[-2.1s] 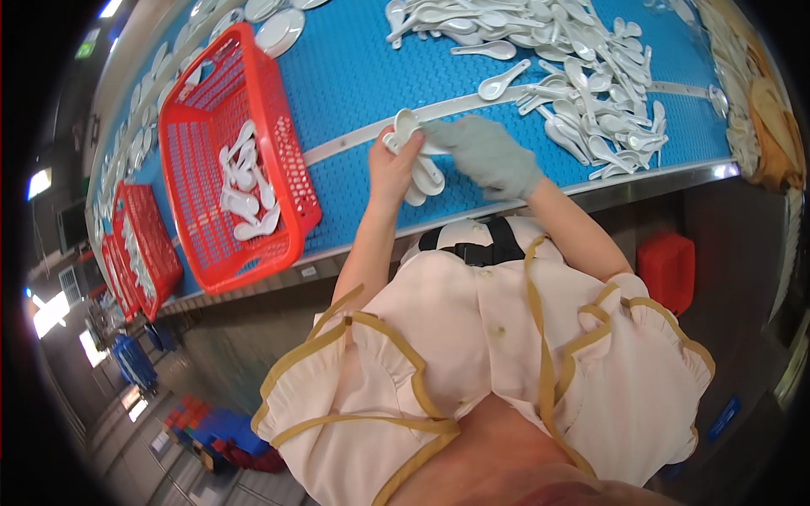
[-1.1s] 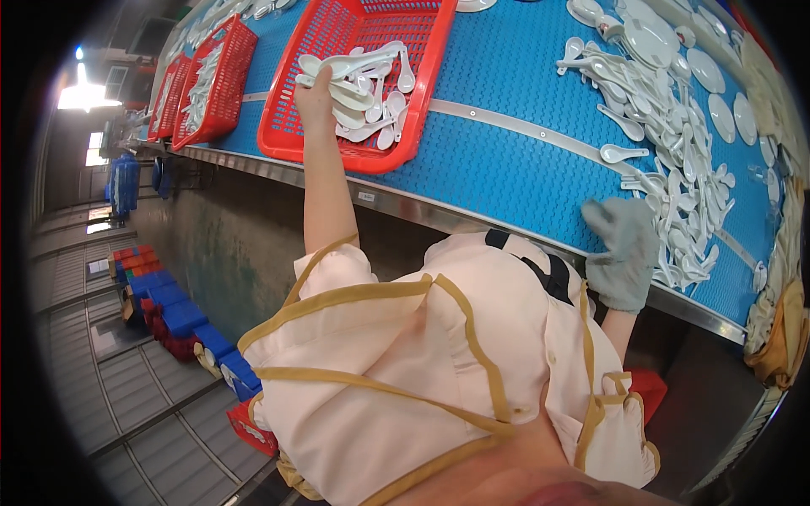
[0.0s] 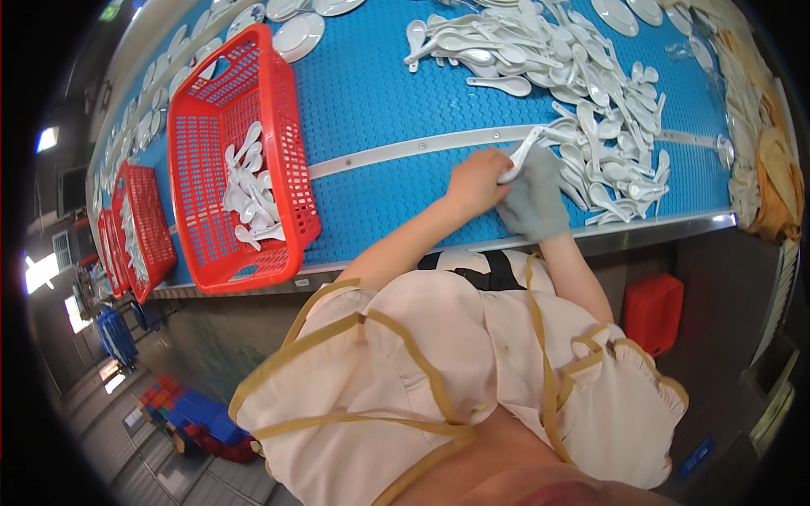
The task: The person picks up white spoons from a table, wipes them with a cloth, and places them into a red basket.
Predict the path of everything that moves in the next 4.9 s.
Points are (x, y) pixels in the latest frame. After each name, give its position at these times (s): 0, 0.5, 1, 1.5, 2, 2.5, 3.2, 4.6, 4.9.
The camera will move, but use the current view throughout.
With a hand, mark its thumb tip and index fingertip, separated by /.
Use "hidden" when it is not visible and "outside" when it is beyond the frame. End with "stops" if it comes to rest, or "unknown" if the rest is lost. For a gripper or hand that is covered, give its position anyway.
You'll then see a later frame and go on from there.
grey cloth: (534, 196) (538, 151) (549, 134) (503, 146) (502, 149) (489, 154) (464, 214) (516, 187) (536, 169)
white spoon: (521, 154) (477, 126) (445, 109) (448, 89) (447, 141) (431, 152) (339, 220) hidden hidden
white spoon: (502, 85) (502, 85) (491, 117) (447, 92) (446, 145) (431, 149) (350, 202) hidden hidden
bunch of white spoons: hidden hidden hidden hidden (489, 114) (435, 135) (348, 185) hidden hidden
white spoon: hidden hidden hidden hidden hidden hidden hidden (377, 125) (369, 142)
white spoon: hidden hidden hidden hidden hidden hidden hidden (401, 110) (389, 133)
white spoon: hidden hidden hidden hidden hidden hidden hidden (451, 146) (435, 169)
left hand: (503, 177)/(501, 163) (475, 99)/(479, 104) (462, 120)/(455, 120) (448, 54)/(442, 62) (463, 121)/(456, 123) (442, 113)/(436, 114) (320, 158)/(322, 160) (445, 157)/(443, 131) (427, 177)/(421, 164)
right hand: (500, 192)/(503, 181) (516, 130)/(513, 128) (529, 111)/(529, 107) (484, 136)/(481, 116) (485, 151)/(489, 115) (445, 148)/(449, 124) (432, 212)/(432, 203) (499, 162)/(493, 165) (522, 150)/(517, 148)

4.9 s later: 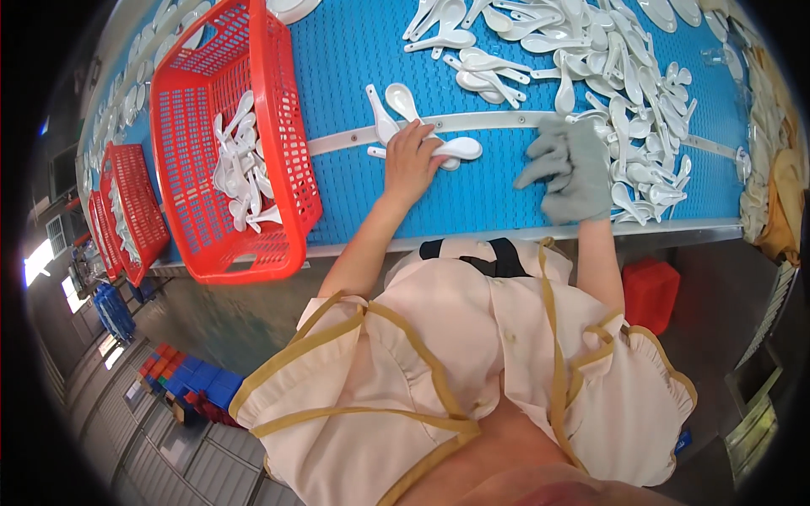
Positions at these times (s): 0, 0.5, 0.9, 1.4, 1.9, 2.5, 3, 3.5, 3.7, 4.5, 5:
grey cloth: (570, 171) (520, 91) (527, 160) (575, 185) (488, 129) (499, 152) (591, 171) (521, 172) (515, 152) (548, 185) (578, 205)
white spoon: (453, 149) (422, 113) (396, 168) (396, 162) (389, 201) (277, 217) hidden hidden hidden hidden hidden
white spoon: hidden hidden hidden (414, 164) (411, 165) (268, 138) hidden hidden hidden hidden hidden
white spoon: hidden (433, 157) (433, 157) (433, 157) (433, 157) (433, 157) (435, 165) (430, 184) (411, 173) (283, 203) hidden
white spoon: hidden hidden (434, 148) (434, 148) (434, 148) (434, 148) (447, 159) (437, 175) (412, 163) (279, 217) hidden
white spoon: hidden hidden (435, 131) (435, 131) (435, 131) (435, 131) (435, 131) (435, 131) (435, 131) (435, 131) (434, 173)
white spoon: hidden hidden (465, 137) (471, 185) (471, 185) (471, 185) (471, 185) (471, 185) (471, 185) (267, 252) hidden
white spoon: hidden hidden hidden hidden hidden hidden hidden hidden (498, 178) (481, 187) (481, 187)
left hand: (443, 158)/(438, 143) (418, 134)/(424, 138) (381, 155)/(386, 158) (394, 173)/(392, 157) (405, 176)/(407, 176) (275, 174)/(264, 165) (413, 154)/(432, 130) (415, 176)/(425, 159) (406, 185)/(408, 165) (271, 207)/(292, 164) (435, 166)/(415, 149)
right hand: (557, 149)/(551, 144) (494, 86)/(496, 82) (497, 131)/(501, 143) (550, 165)/(558, 152) (463, 127)/(472, 99) (488, 151)/(482, 145) (566, 147)/(564, 127) (497, 170)/(494, 158) (490, 145)/(469, 119) (515, 195)/(511, 167) (567, 197)/(559, 177)

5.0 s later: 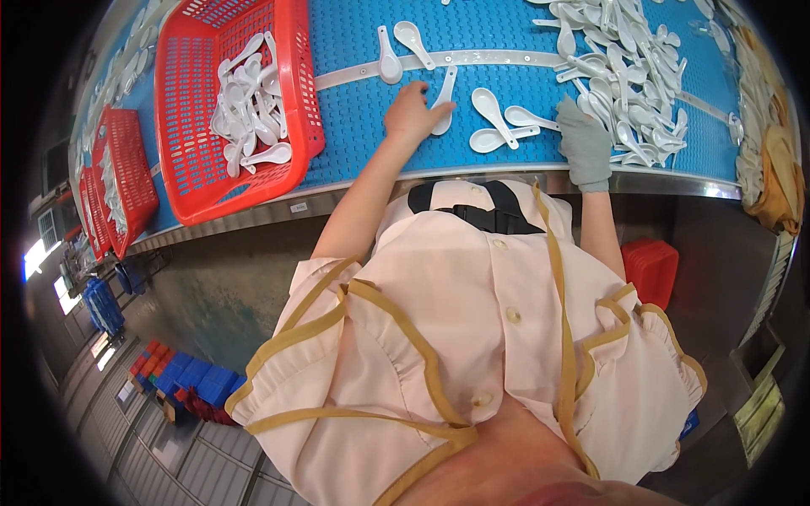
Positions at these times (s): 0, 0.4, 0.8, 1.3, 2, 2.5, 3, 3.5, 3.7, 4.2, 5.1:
grey cloth: (585, 143) (588, 143) (574, 135) (590, 144) (563, 130) (550, 136) (610, 158) (626, 227) (623, 246) (625, 217) (606, 174)
white spoon: (443, 101) (383, 83) hidden hidden hidden hidden hidden hidden hidden hidden hidden
white spoon: (500, 138) (500, 138) (500, 138) (455, 144) hidden hidden hidden hidden hidden hidden hidden
white spoon: (492, 115) (492, 115) (492, 115) (492, 115) (492, 115) (492, 115) (492, 115) (491, 100) (491, 93) (615, 186) (441, 129)
white spoon: (529, 119) (529, 119) (529, 119) (547, 116) (527, 94) (338, 59) hidden hidden hidden hidden hidden
left hand: (442, 102)/(422, 89) (385, 83)/(365, 73) (436, 115)/(426, 97) (442, 138)/(439, 127) (397, 102)/(384, 74) (334, 96)/(325, 83) (504, 124)/(497, 135) (530, 95)/(519, 77) (506, 79)/(482, 68) (632, 157)/(604, 169) (392, 50)/(369, 52)
right hand: (573, 136)/(564, 115) (572, 130)/(567, 111) (560, 114)/(555, 98) (575, 124)/(567, 111) (541, 110)/(540, 104) (523, 123)/(508, 100) (602, 120)/(605, 118) (650, 195)/(640, 200) (648, 219)/(640, 221) (612, 194)/(614, 176) (595, 145)/(592, 127)

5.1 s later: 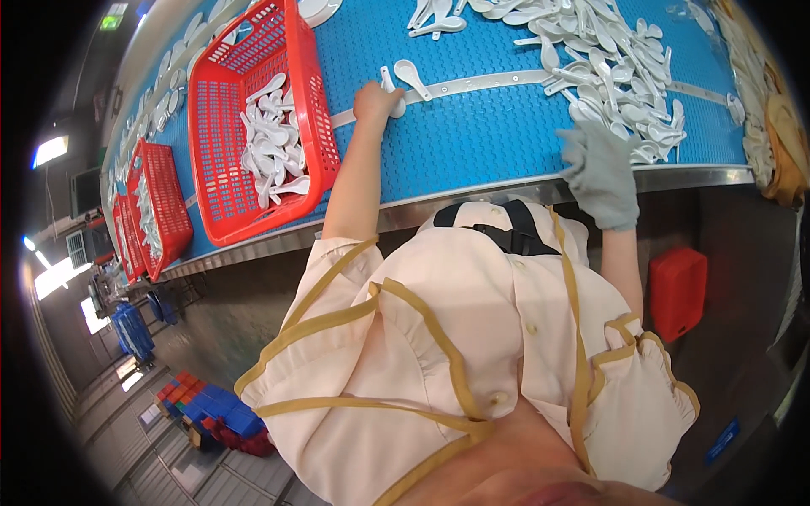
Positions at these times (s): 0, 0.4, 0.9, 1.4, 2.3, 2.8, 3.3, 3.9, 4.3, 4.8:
grey cloth: (600, 172) (514, 93) (425, 78) (458, 53) (464, 6) (439, 77) (481, 51) (469, 22) (434, 9) (519, 54)
white spoon: (392, 95) (388, 119) (385, 117) (414, 114) hidden hidden hidden hidden hidden hidden
white spoon: (411, 78) (411, 78) (408, 100) (406, 122) hidden hidden hidden hidden hidden hidden
white spoon: (443, 152) (389, 148) (389, 145) (416, 142) hidden hidden hidden hidden hidden hidden
bunch of white spoons: hidden hidden hidden hidden (402, 126) (392, 135) (400, 114) (410, 109) stops
white spoon: hidden hidden hidden hidden hidden (400, 16) (400, 16) (400, 16) (389, 20) (390, 62)
white spoon: hidden hidden hidden hidden hidden outside outside (418, 26) (420, 83) (420, 83)
white spoon: hidden hidden hidden hidden hidden hidden hidden (456, 49) (456, 49) (476, 75)
left hand: (398, 86)/(379, 90) (381, 106)/(389, 113) (353, 109)/(389, 101) (403, 101)/(418, 102) (390, 108)/(400, 108) (384, 112)/(390, 113) (404, 112)/(393, 113) (415, 119)/(405, 118) stops
right hand: (584, 145)/(580, 130) (484, 88)/(483, 87) (411, 84)/(399, 73) (443, 35)/(437, 23) (432, 14)/outside (429, 81)/(418, 74) (462, 40)/(463, 40) (457, 29)/(456, 25) (405, 8)/(402, 8) (492, 65)/(476, 45)

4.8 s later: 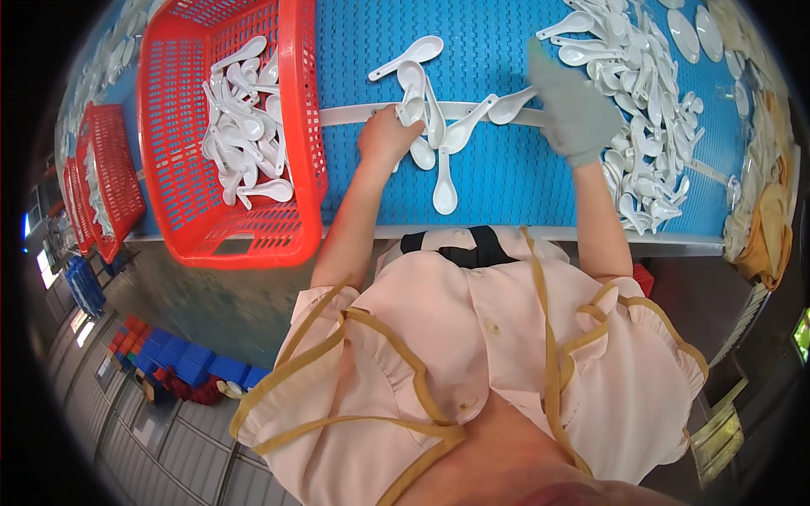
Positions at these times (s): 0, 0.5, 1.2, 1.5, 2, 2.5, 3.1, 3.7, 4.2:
grey cloth: (573, 108) (548, 167) (569, 213) (570, 216) (570, 210) (569, 213) (575, 215) (558, 214) (561, 215)
bunch of white spoons: (415, 111) (294, 166) hidden hidden hidden hidden hidden hidden hidden
white spoon: (444, 185) (444, 185) (444, 185) (444, 185) (444, 185) (459, 173) hidden hidden hidden
white spoon: (409, 56) (409, 56) (439, 54) (475, 105) (174, 65) hidden hidden hidden hidden
white spoon: (511, 105) (478, 118) (473, 109) (479, 106) (178, 76) hidden hidden hidden hidden
bunch of white spoons: hidden (430, 120) (430, 120) (441, 128) (208, 117) hidden hidden hidden hidden
left hand: (422, 126)/(404, 116) (304, 141)/(272, 125) (476, 116)/(445, 54) (454, 120)/(457, 95) (205, 90)/(153, 102) (457, 188)/(453, 155) (233, 129)/(178, 134) (618, 58)/(638, 30) (520, 88)/(519, 42)
right hand: (536, 104)/(528, 76) (524, 162)/(507, 135) (561, 204)/(553, 184) (564, 207)/(555, 186) (563, 200)/(553, 180) (564, 203)/(553, 177) (563, 197)/(560, 185) (545, 211)/(543, 198) (548, 212)/(545, 201)

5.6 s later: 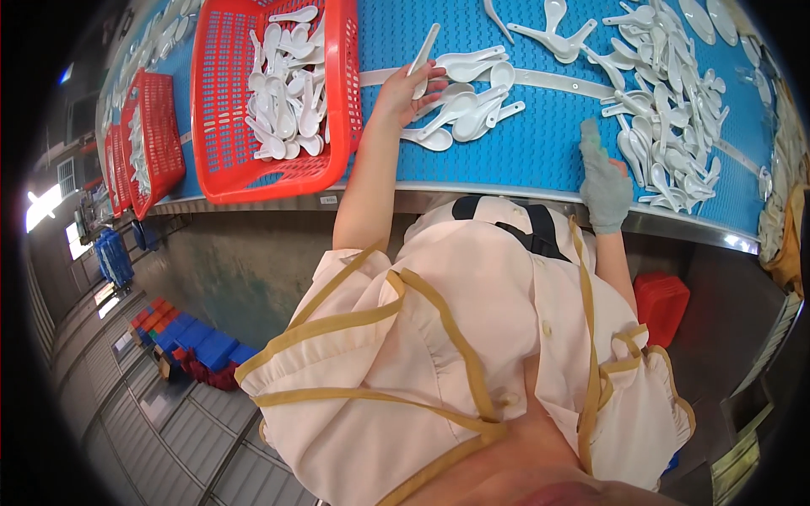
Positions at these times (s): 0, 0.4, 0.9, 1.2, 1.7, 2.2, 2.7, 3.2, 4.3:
white spoon: (424, 59) (412, 75) (263, 53) hidden hidden hidden hidden hidden hidden
white spoon: (466, 58) (466, 58) (466, 58) (466, 58) (375, 41) hidden hidden hidden hidden
white spoon: (449, 96) (449, 96) (449, 96) (449, 96) (449, 96) (441, 91) (441, 98) (268, 93) hidden
white spoon: (448, 114) (448, 114) (448, 114) (448, 114) (448, 114) (448, 114) (430, 96) (246, 90) hidden
left hand: (424, 63)/(435, 65) (394, 68)/(427, 71) (292, 66)/(281, 59) (443, 59)/(422, 43) (358, 54)/(341, 48) (442, 112)/(418, 100) (437, 111)/(430, 120) (292, 97)/(255, 96) (471, 129)/(453, 97)

